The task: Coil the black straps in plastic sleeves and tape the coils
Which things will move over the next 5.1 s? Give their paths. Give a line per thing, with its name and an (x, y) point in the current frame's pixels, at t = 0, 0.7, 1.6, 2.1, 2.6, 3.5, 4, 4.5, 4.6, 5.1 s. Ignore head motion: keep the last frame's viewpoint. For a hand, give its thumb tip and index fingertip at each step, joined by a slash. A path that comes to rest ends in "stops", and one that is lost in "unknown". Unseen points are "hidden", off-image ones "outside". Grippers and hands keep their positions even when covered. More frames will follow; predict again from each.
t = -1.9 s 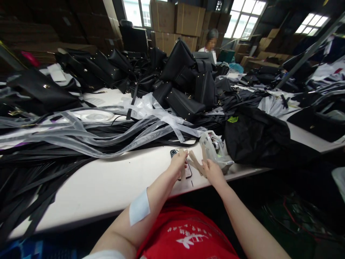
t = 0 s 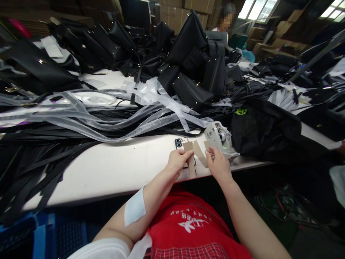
black strap in clear plastic sleeve: (116, 140) (116, 140) (116, 140) (116, 140) (127, 140) (173, 207) (244, 228) (281, 234) (258, 212) (204, 195)
bunch of tan paper strips: (191, 160) (194, 158) (201, 154) stops
left hand: (195, 150)/(192, 157) (193, 148)/(195, 152) (194, 139)/(194, 145) (185, 135)/(181, 130) (143, 139)/(141, 138) (186, 209)/(189, 209) (179, 207)/(176, 205) (198, 210)/(185, 217) (206, 209)/(193, 215) (202, 200)/(194, 213)
right hand: (205, 153)/(206, 150) (200, 154)/(198, 161) (210, 147)/(209, 154) unknown

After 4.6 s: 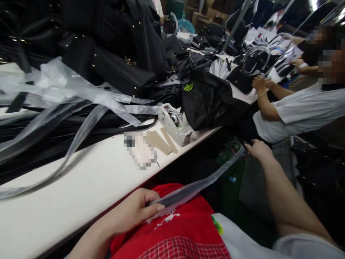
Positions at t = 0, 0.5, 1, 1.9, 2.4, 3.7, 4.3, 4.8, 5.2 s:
black strap in clear plastic sleeve: (211, 179) (162, 192) (160, 197) (155, 175) (158, 184) (162, 186) (150, 189) (151, 190) (115, 171)
left hand: (166, 205)/(156, 217) (161, 198)/(159, 213) (163, 191)/(165, 206) (155, 162)/(159, 158) (164, 177)/(167, 199) (161, 177)/(157, 180) (153, 154)/(156, 183) (157, 158)/(161, 188) (120, 147)/(140, 144)
right hand: (242, 138)/(243, 143) (172, 178)/(179, 181) (168, 190)/(174, 192) (182, 180)/(172, 200) (178, 158)/(176, 152) (177, 187)/(176, 192) (169, 179)/(160, 165) (172, 176)/(163, 165) (155, 194)/(152, 197)

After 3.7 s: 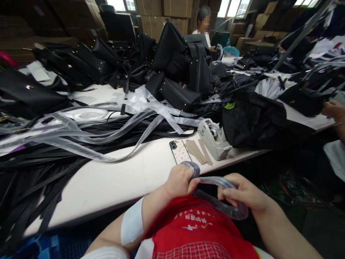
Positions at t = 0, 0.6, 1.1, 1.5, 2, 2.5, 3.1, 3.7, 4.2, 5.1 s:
black strap in clear plastic sleeve: (209, 181) (203, 175) (204, 177) (184, 157) (201, 174) (182, 146) (206, 184) (231, 184) (243, 195) (207, 203)
left hand: (201, 178)/(196, 181) (199, 156)/(200, 179) (203, 159)/(205, 184) (182, 144)/(190, 146) (197, 160)/(199, 187) (167, 135)/(179, 146) (218, 197)/(204, 193) (228, 169)/(233, 186) (246, 186)/(243, 181) (210, 187)/(215, 191)
right hand: (218, 190)/(214, 196) (210, 182)/(200, 168) (213, 179)/(203, 169) (194, 191)/(189, 195) (207, 178)/(202, 167) (199, 181)/(195, 187) (224, 190)/(221, 196) (238, 188)/(223, 186) (243, 193)/(240, 195) (210, 201)/(210, 207)

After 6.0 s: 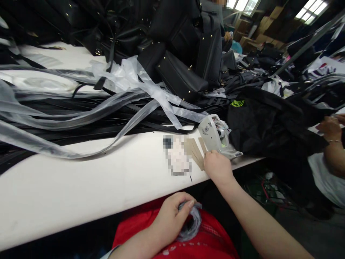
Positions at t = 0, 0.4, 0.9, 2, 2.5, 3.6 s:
black strap in clear plastic sleeve: (190, 222) (193, 243) outside outside outside (199, 251)
single tan paper strip: (204, 147) (207, 157) (237, 247) hidden outside (205, 224)
left hand: (193, 201)/(197, 207) (196, 219)/(198, 223) (208, 235)/(208, 236) (207, 229)/(209, 238) outside (209, 233)/(201, 235)
right hand: (207, 157)/(208, 159) (210, 157)/(210, 158) (226, 251)/(220, 249) (205, 254)/(204, 246) (215, 252)/(215, 230) (210, 225)/(206, 236)

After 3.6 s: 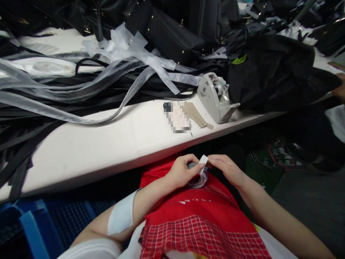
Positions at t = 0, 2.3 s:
black strap in clear plastic sleeve: (198, 177) (206, 149)
single tan paper strip: (203, 162) (201, 152)
left hand: (206, 165)/(200, 169) (204, 150)/(201, 150)
right hand: (206, 159)/(204, 169) (235, 111)/(234, 118)

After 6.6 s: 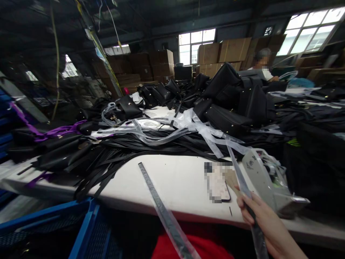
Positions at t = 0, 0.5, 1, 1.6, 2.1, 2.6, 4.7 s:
black strap in clear plastic sleeve: (216, 255) outside outside outside outside outside (237, 231)

